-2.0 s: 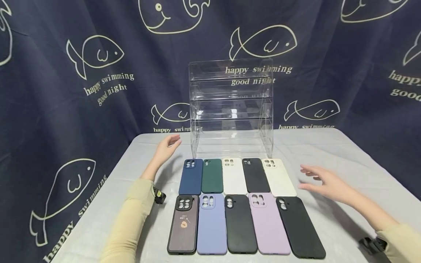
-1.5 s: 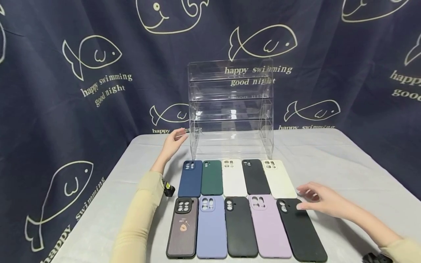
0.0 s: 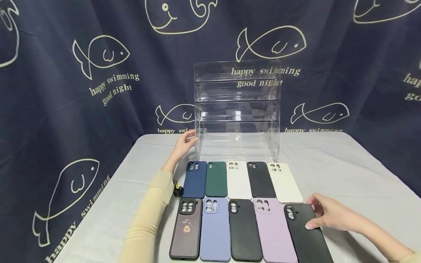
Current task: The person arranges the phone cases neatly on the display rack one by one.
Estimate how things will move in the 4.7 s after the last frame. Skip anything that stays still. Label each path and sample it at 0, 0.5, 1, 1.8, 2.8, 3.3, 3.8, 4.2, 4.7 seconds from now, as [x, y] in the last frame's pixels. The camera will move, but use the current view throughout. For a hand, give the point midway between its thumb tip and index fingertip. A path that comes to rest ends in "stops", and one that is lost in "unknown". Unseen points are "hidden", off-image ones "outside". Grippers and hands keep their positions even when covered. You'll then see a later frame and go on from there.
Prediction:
black phone case: [309, 235] [311, 225] [308, 195] [299, 152] [289, 90] [281, 68] [272, 56] [264, 50] [259, 48]
right hand: [312, 218] [314, 198] [318, 172] [315, 131] [309, 72] [300, 50] [291, 38] [282, 31] [278, 30]

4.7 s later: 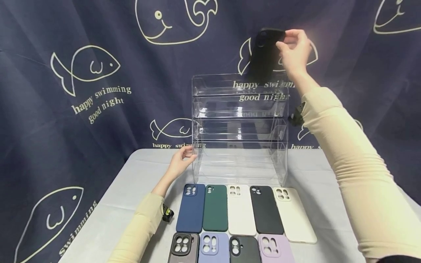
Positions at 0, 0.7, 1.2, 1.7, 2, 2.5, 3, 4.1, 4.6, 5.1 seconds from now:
black phone case: [265, 57] [256, 68] stops
left hand: [199, 152] [199, 152] [198, 153] [199, 153] [198, 153] [199, 152] [198, 153] [199, 164] stops
right hand: [286, 37] [272, 50] [272, 59] [279, 62] [285, 67] [295, 84] [298, 101] [301, 142] [302, 164] [293, 195]

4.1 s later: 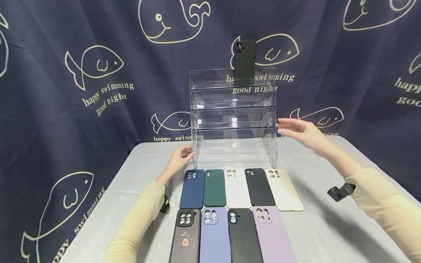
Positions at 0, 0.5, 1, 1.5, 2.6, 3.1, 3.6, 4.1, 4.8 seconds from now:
right hand: [284, 126] [285, 144] [278, 170] [275, 183] [276, 210] [278, 212] [276, 219] [278, 222] [281, 207]

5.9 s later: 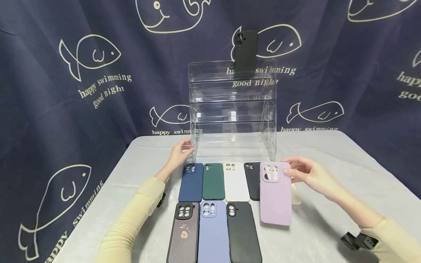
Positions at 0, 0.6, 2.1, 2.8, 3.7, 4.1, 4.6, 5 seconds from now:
lilac phone case: [276, 194] [274, 165] [258, 98] [244, 74] [231, 47] [226, 45] [221, 55] [221, 55]
right hand: [289, 168] [287, 142] [274, 77] [262, 52] [248, 25] [242, 25] [235, 34] [235, 42]

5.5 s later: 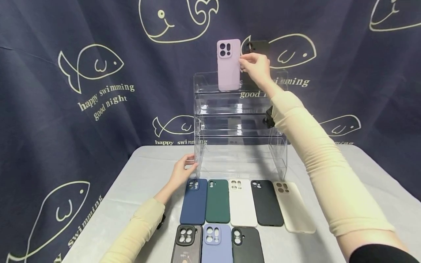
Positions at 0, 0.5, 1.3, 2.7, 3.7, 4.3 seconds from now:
right hand: [244, 57] [255, 60] [260, 85] [274, 143] [258, 193] [257, 224]

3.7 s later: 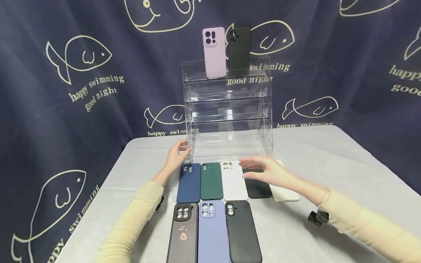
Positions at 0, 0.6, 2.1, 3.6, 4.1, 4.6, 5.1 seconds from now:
black phone case: [243, 232] [243, 232] [245, 234] [248, 222] [247, 210] [246, 202] [248, 179]
right hand: [246, 170] [246, 196] [250, 209] [255, 201] [253, 188] [255, 176] [260, 156]

